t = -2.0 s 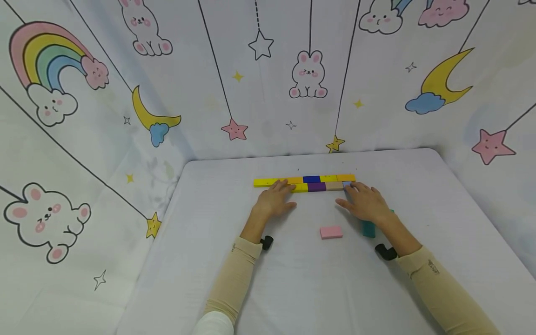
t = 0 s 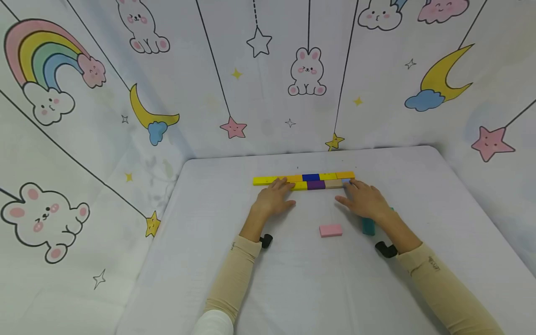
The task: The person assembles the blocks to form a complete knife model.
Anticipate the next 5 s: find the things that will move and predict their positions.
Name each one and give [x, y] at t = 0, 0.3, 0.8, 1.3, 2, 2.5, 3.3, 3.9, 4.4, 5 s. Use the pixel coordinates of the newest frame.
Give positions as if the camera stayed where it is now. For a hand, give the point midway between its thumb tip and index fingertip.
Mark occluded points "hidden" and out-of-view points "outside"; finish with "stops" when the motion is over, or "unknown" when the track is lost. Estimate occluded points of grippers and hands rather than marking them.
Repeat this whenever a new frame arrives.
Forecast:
brown wooden block: hidden [360, 208] [360, 208] [360, 208] [360, 208] [360, 207] [353, 207] [342, 205] [336, 205] [327, 204]
right hand: [343, 191] [349, 190] [355, 200] [360, 211] [366, 217] [365, 220] [357, 219] [347, 218] [340, 218] [329, 218]

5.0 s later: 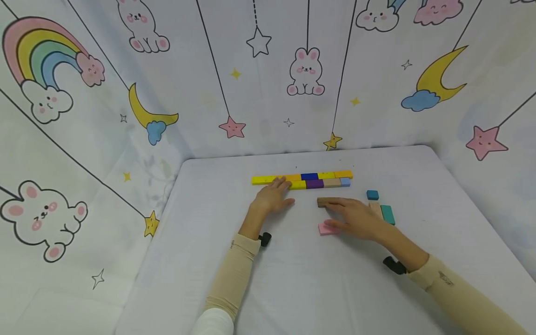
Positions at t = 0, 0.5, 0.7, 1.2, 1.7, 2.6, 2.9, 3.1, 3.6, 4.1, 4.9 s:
brown wooden block: [327, 202] [320, 201] [317, 200] [312, 200] [307, 198] [300, 195] stops
right hand: [328, 216] [321, 215] [318, 214] [313, 213] [307, 211] [298, 206] [296, 205] [295, 204] [294, 203] [295, 203] [299, 205]

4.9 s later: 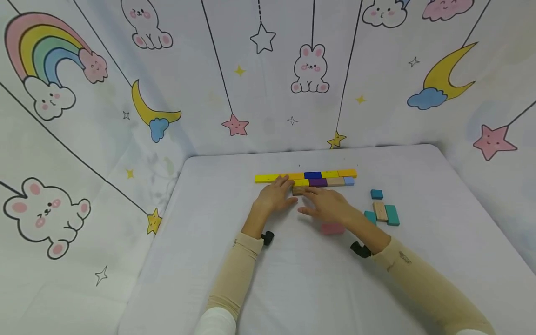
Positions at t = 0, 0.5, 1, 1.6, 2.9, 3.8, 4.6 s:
pink block: [332, 228] [332, 228] [332, 228] [332, 228] [332, 226] [327, 217] [322, 206]
right hand: [302, 204] [316, 214] [324, 225] [334, 232] [331, 249] [325, 239] [320, 226]

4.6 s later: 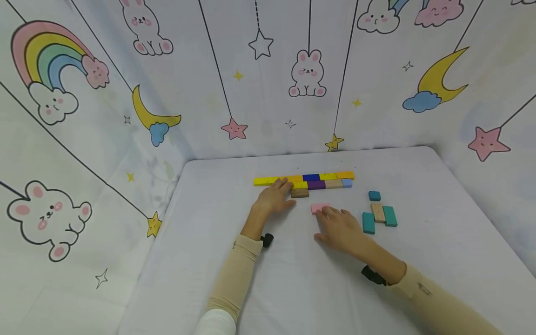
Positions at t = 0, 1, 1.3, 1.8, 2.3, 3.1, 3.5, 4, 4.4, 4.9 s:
pink block: [321, 207] [318, 196] [318, 193] stops
right hand: [318, 227] [316, 215] [316, 212] [315, 209] [315, 208] [315, 204] [326, 204] [347, 206] [358, 211] [366, 224]

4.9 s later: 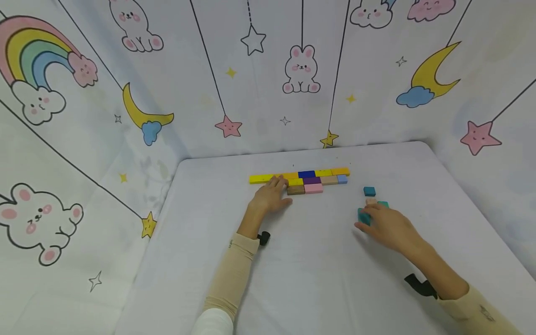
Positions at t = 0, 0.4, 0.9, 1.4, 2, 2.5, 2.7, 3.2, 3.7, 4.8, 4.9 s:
teal rectangular block: [363, 217] [363, 217] [364, 217] [359, 214] [352, 210] [347, 207] [346, 207] [342, 203] [338, 197] [332, 189] [331, 189]
right hand: [361, 220] [365, 223] [364, 231] [360, 229] [353, 222] [350, 222] [348, 220] [345, 215] [340, 210] [331, 201] [330, 201]

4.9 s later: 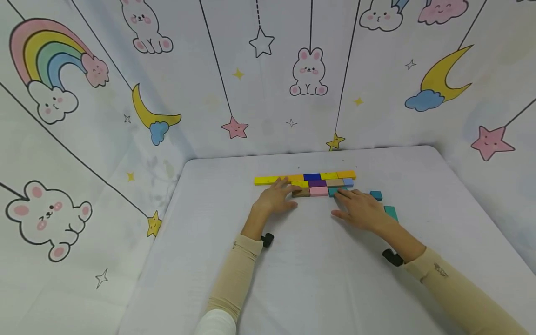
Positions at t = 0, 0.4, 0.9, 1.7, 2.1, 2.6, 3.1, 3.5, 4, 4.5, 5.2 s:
light tan wooden block: [379, 209] [379, 209] [379, 209] [379, 209] [379, 209] [379, 209] [379, 209] [379, 212] [377, 211] [365, 209] hidden

